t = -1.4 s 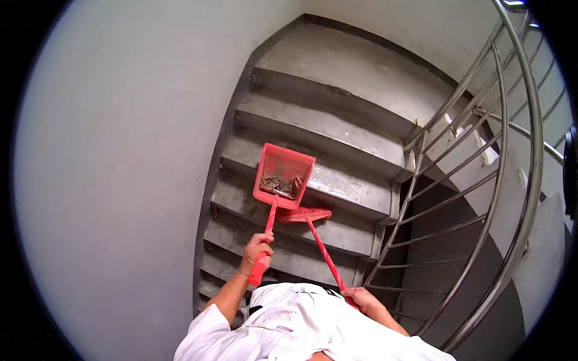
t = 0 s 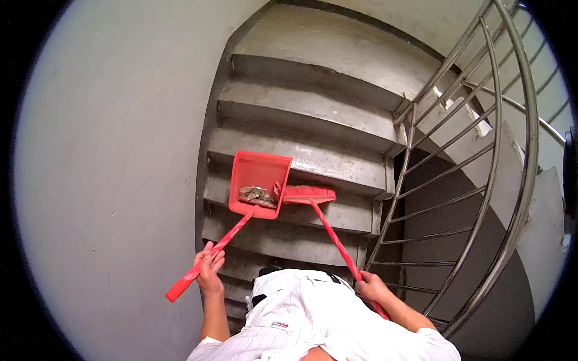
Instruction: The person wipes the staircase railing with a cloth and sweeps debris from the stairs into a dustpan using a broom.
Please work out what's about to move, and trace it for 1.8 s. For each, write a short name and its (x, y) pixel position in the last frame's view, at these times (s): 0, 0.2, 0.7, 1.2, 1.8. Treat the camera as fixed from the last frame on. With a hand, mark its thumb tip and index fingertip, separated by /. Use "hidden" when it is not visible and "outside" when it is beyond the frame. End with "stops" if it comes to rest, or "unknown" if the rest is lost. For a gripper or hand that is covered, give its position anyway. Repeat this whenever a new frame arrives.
red long-handled dustpan: (256, 194) (237, 218) (235, 250) (251, 243) (227, 255)
red broom: (323, 219) (326, 208) (276, 173) (345, 213) (271, 223)
left hand: (206, 254)/(209, 251) (200, 279)/(202, 277) (209, 291)/(210, 290) (214, 285)/(215, 283) (219, 288)/(218, 286)
right hand: (358, 283)/(355, 275) (372, 289)/(369, 278) (308, 207)/(303, 197) (373, 280)/(373, 264) (319, 263)/(316, 248)

